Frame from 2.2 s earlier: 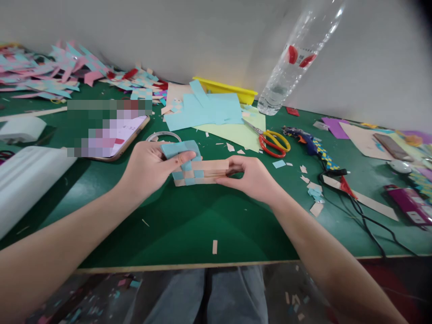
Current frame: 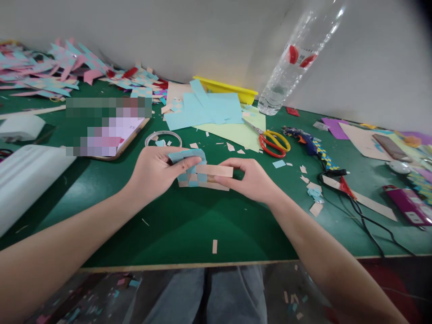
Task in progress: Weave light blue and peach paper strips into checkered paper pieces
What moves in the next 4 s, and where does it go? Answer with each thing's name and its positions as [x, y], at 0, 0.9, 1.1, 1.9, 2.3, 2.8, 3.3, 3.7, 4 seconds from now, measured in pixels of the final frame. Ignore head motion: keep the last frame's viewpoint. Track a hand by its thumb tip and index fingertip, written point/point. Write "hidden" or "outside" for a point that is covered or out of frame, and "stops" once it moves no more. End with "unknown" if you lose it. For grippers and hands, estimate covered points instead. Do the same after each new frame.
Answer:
blue and peach woven paper piece: [199, 172] [199, 173] [200, 173] [208, 169] [210, 167] [211, 166] [216, 161] [218, 164] [219, 166]
left hand: [199, 159]/[197, 159] [199, 161]/[201, 160] [200, 161]/[202, 160] [209, 170]/[209, 155] [204, 167]/[203, 169] [206, 169]/[207, 169] [210, 171]/[210, 163] [212, 174]/[211, 165] [208, 165]/[209, 161]
right hand: [215, 178]/[216, 177] [218, 172]/[217, 175] [219, 172]/[217, 176] [221, 169]/[218, 174] [219, 171]/[217, 171] [219, 171]/[217, 173] [218, 168]/[221, 172] [217, 170]/[217, 173] [218, 168]/[216, 168]

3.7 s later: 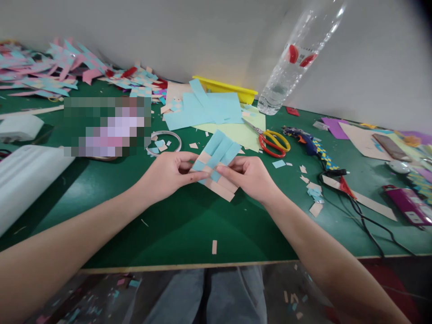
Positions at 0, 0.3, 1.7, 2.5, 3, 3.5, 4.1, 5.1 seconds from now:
blue and peach woven paper piece: [217, 165] [219, 166] [212, 193] [211, 203] stops
left hand: [211, 174]/[211, 165] [208, 165]/[209, 162] [208, 176]/[208, 172] [209, 184]/[209, 179] [210, 185]/[208, 183] [209, 179]/[207, 175] [209, 180]/[205, 182] [206, 182]/[203, 180]
right hand: [216, 170]/[216, 173] [218, 169]/[216, 168] [214, 180]/[218, 183] [213, 185]/[215, 188] [213, 186]/[215, 188] [215, 183]/[217, 187] stops

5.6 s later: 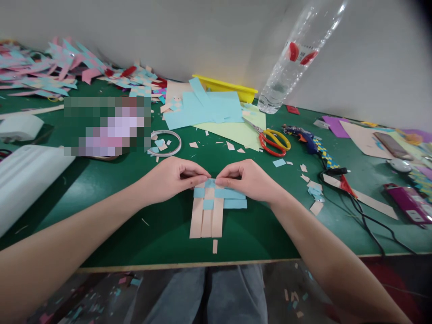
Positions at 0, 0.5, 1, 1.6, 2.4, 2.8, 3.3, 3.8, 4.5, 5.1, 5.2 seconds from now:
blue and peach woven paper piece: [213, 202] [214, 202] [212, 201] [212, 201] [202, 204] [199, 204] [197, 204] [195, 203] [196, 202] [196, 199] [196, 198]
left hand: [207, 180]/[210, 181] [207, 180]/[212, 179] [206, 180]/[211, 179] [206, 179]/[211, 179] [211, 184]/[211, 181] [211, 183]/[211, 180] [211, 183]/[210, 184] [209, 182]/[209, 183] [212, 188]/[211, 184] [210, 184]/[209, 181] [211, 183]/[210, 176]
right hand: [215, 183]/[215, 186] [214, 183]/[215, 186] [217, 179]/[221, 186] [218, 182]/[218, 184] [213, 187]/[215, 188] [213, 186]/[215, 186] [213, 185]/[215, 187] [213, 188]/[214, 185] [211, 199]/[229, 195] [213, 202]/[218, 201] [214, 200]/[215, 200]

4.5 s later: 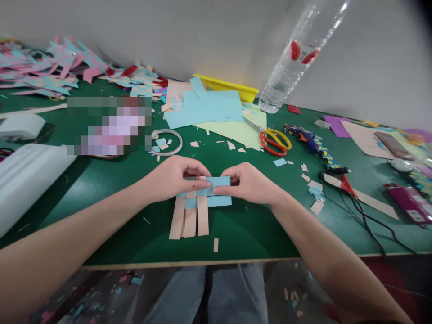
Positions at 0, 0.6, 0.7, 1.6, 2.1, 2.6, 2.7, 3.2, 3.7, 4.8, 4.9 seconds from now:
blue and peach woven paper piece: [197, 201] [197, 198] [197, 197] [200, 188] [202, 173] [202, 172] [202, 172] [202, 180] [197, 196] stops
left hand: [213, 187]/[212, 183] [211, 183]/[210, 180] [212, 182]/[211, 175] [207, 184]/[207, 160] [208, 176]/[204, 151] [208, 175]/[203, 161] [208, 176]/[203, 163] [210, 178]/[207, 165] [210, 179]/[208, 175] stops
right hand: [212, 198]/[230, 194] [214, 201]/[219, 201] [215, 200]/[216, 200] [216, 193]/[215, 190] [215, 184]/[215, 180] [216, 182]/[215, 178] [216, 182]/[216, 179] [218, 171]/[223, 177] [212, 181]/[219, 187] stops

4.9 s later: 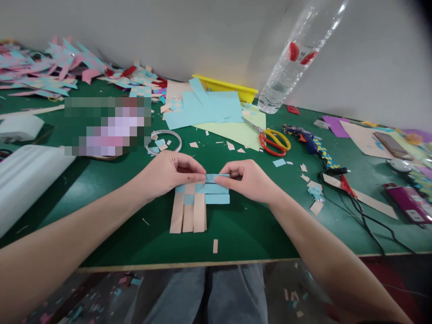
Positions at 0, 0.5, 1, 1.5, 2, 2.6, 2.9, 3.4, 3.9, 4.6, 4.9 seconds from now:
blue and peach woven paper piece: [196, 197] [202, 185] [206, 182] [207, 182] [202, 188] [203, 187] [203, 187] [202, 189] [204, 192] [210, 186] [210, 186]
left hand: [208, 180]/[205, 177] [192, 145]/[194, 154] [198, 161]/[194, 157] [198, 162]/[195, 157] [205, 171]/[199, 164] [203, 171]/[198, 165] [202, 170]/[198, 166] [203, 172]/[199, 167] [207, 175]/[202, 170] [203, 167]/[201, 165] [203, 167]/[201, 167]
right hand: [213, 181]/[221, 186] [222, 167]/[224, 172] [224, 163]/[226, 169] [225, 164]/[226, 169] [220, 168]/[222, 173] [221, 168]/[223, 173] [221, 168]/[223, 173] [221, 170]/[223, 174] [216, 175]/[217, 178] [222, 169]/[222, 172] [223, 168]/[222, 172]

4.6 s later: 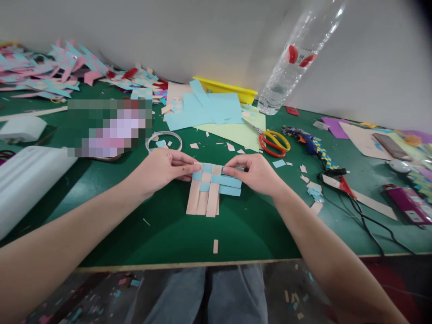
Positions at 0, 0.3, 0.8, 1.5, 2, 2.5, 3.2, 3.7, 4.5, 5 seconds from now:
blue and peach woven paper piece: [210, 186] [210, 186] [210, 190] [207, 195] [205, 191] [205, 187] [205, 178] [202, 173] stops
right hand: [223, 170]/[222, 173] [223, 169]/[222, 173] [222, 172]/[221, 175] [219, 176]/[218, 181] [217, 182]/[223, 183] [220, 177]/[220, 177] [222, 173]/[222, 173] [220, 169]/[218, 166] [220, 170]/[221, 171] [219, 171]/[219, 172]

